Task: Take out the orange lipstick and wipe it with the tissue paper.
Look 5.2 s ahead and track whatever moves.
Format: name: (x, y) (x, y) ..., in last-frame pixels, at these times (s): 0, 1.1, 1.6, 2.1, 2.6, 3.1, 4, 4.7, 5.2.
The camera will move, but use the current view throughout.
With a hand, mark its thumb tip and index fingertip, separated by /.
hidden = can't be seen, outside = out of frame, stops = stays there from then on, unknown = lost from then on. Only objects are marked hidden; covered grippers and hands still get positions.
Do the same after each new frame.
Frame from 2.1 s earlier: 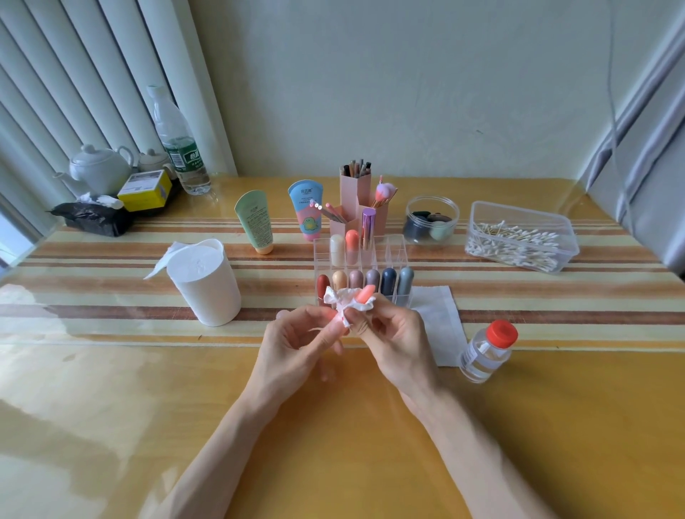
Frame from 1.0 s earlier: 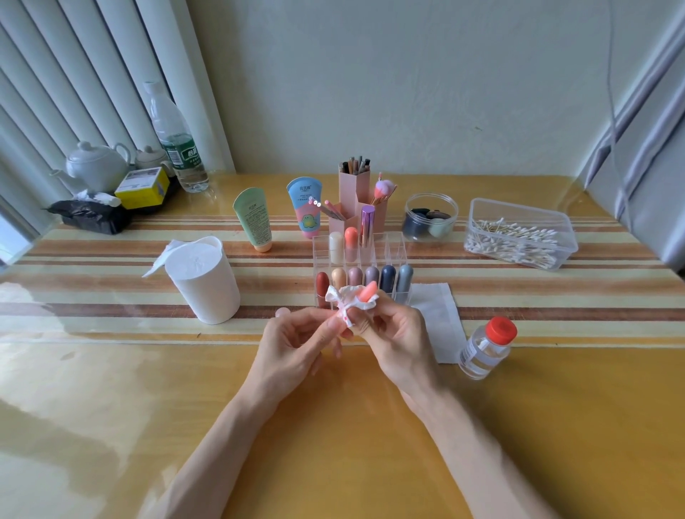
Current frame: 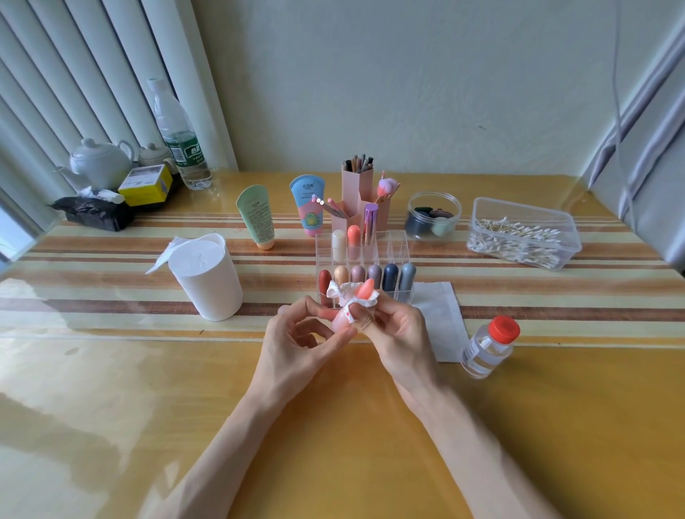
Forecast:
orange lipstick: (352, 306) (297, 290) stops
translucent pink lipstick cap: (284, 310) (284, 310) (284, 310) (282, 308) (313, 303) (319, 310) (326, 316) stops
crumpled white tissue: (349, 295) (349, 298) (349, 299) (348, 300) (340, 309) (345, 317) (353, 314) stops
left hand: (352, 333)/(334, 326) (310, 300)/(298, 294) (314, 306)/(300, 298) (288, 307)/(281, 308) (312, 305)/(310, 310) (318, 316)/(327, 310) (323, 318)/(330, 325) (330, 330)/(327, 313) (331, 325)/(326, 315)
right hand: (352, 305)/(344, 296) (351, 303)/(345, 305) (354, 303)/(345, 308) (354, 303)/(345, 305) (343, 317)/(343, 297) (334, 326)/(334, 307) (337, 319)/(331, 314) stops

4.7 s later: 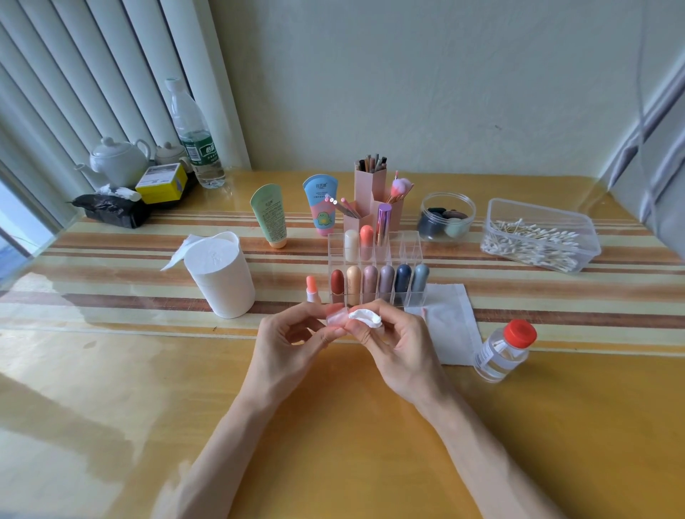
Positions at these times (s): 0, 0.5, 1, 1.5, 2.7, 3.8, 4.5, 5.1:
translucent pink lipstick cap: (338, 318) (338, 314) (342, 312) (340, 317) (343, 315) (341, 312) (282, 316) (282, 315)
crumpled white tissue: (365, 318) (366, 319) (370, 315) (361, 322) (366, 317) (369, 314) (354, 334) (362, 346)
left hand: (342, 330)/(339, 312) (343, 325)/(338, 315) (342, 320)/(344, 314) (331, 308)/(341, 335) (335, 310)/(347, 326) (347, 326)/(340, 312) (290, 320)/(288, 312) (318, 310)/(304, 306)
right hand: (351, 317)/(343, 317) (350, 317)/(345, 315) (353, 313)/(348, 314) (348, 319)/(340, 312) (351, 315)/(349, 315) (355, 315)/(349, 318) (351, 330)/(343, 334) (407, 319)/(415, 316)

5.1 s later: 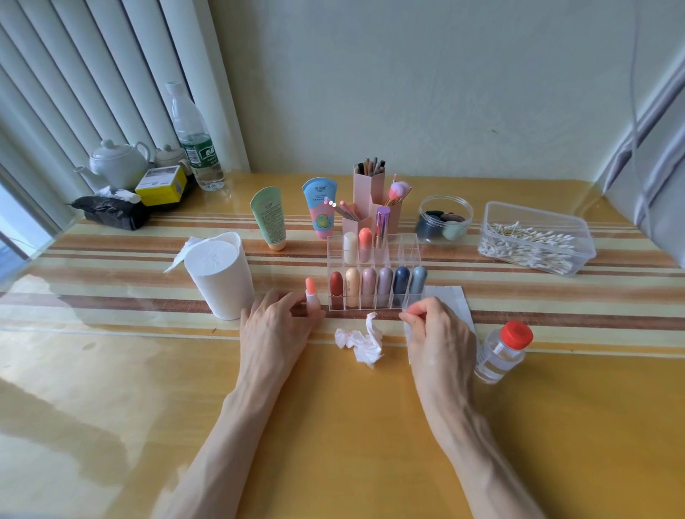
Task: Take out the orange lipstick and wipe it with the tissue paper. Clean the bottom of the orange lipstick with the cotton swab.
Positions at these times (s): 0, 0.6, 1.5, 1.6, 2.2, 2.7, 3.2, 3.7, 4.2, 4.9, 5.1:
orange lipstick: (312, 297) (304, 290) (342, 299) (343, 300) (343, 304) stops
cotton swab: (420, 316) (417, 317) (355, 313) (357, 314) (354, 318) stops
left hand: (318, 312)/(303, 307) (317, 300)/(305, 304) (347, 316)/(357, 326) (349, 318)/(357, 323) (346, 325)/(345, 320) (347, 324)/(350, 309) (352, 330)/(346, 311) (347, 323)/(349, 313) (342, 320)/(353, 311) (343, 322)/(351, 311) (349, 326)/(352, 313)
right hand: (406, 321)/(413, 318) (416, 327)/(433, 333) (366, 317)/(366, 313) (363, 318)/(365, 313) (361, 321)/(352, 313) stops

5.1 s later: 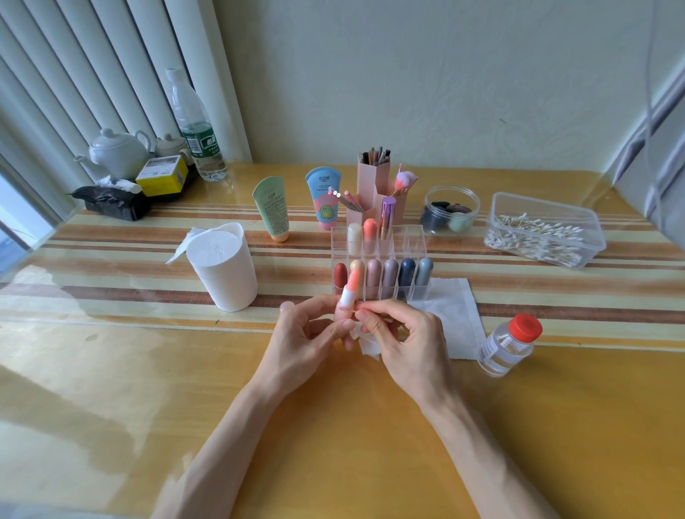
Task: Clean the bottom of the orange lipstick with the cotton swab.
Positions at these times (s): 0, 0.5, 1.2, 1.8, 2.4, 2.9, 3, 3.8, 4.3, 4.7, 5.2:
left hand: (353, 318)/(356, 305) (349, 312)/(355, 302) (350, 316)/(346, 302) (352, 316)/(353, 307) (352, 322)/(358, 309) (345, 316)/(346, 295) (343, 312)/(345, 298) (333, 307)/(353, 302) (342, 311)/(343, 306) (336, 305)/(349, 301) (340, 310)/(352, 299)

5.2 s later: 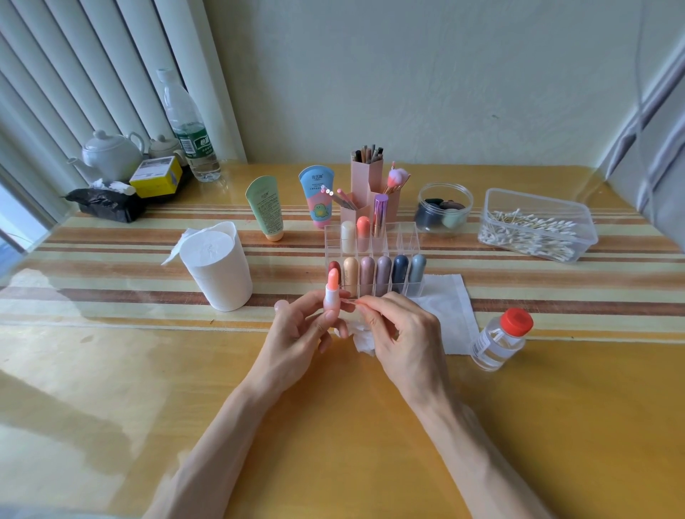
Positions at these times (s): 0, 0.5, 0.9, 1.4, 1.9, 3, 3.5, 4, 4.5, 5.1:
orange lipstick: (332, 296) (333, 299) (332, 300) (330, 302) (327, 304) (330, 299) (329, 301) (334, 298) (310, 278) (304, 284)
left hand: (334, 308)/(346, 297) (335, 308)/(345, 299) (332, 308)/(345, 297) (337, 313)/(329, 300) (342, 315)/(344, 308) (337, 313)/(335, 298) (338, 315)/(334, 299) (335, 313)/(340, 302) (321, 290)/(309, 276) (315, 297)/(295, 278)

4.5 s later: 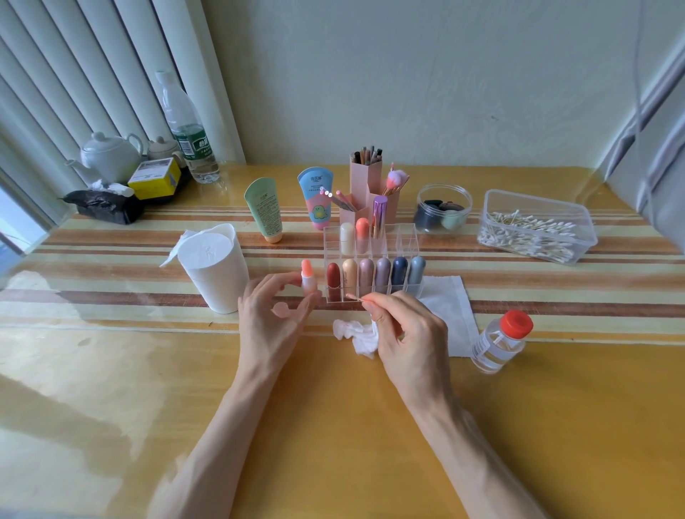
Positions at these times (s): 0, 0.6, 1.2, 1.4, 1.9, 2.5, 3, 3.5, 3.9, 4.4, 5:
translucent pink lipstick cap: (280, 310) (280, 310) (291, 292) (312, 302) (313, 301) (317, 304) (321, 307) (313, 301) (321, 307) (315, 302) (313, 300)
cotton swab: (360, 299) (359, 302) (357, 298) (346, 302) (336, 309) (341, 310) (348, 304) (339, 310) (347, 309) (344, 306) (340, 310)
left hand: (320, 292)/(308, 278) (314, 298)/(294, 280) (296, 287)/(297, 291) (314, 294)/(313, 300) (312, 292)/(316, 301) (326, 303)/(320, 302) (328, 309)/(324, 307) (319, 300)/(315, 300) (328, 309)/(323, 303) (322, 302)/(317, 300) (325, 307)/(311, 298)
right hand: (374, 305)/(369, 296) (370, 309)/(366, 299) (379, 304)/(373, 293) (365, 304)/(363, 297) (352, 314)/(349, 310) (358, 309)/(354, 309) (364, 303)/(362, 302) (355, 312)/(350, 316) (360, 308)/(355, 310) (362, 306)/(355, 311) (354, 313)/(352, 322)

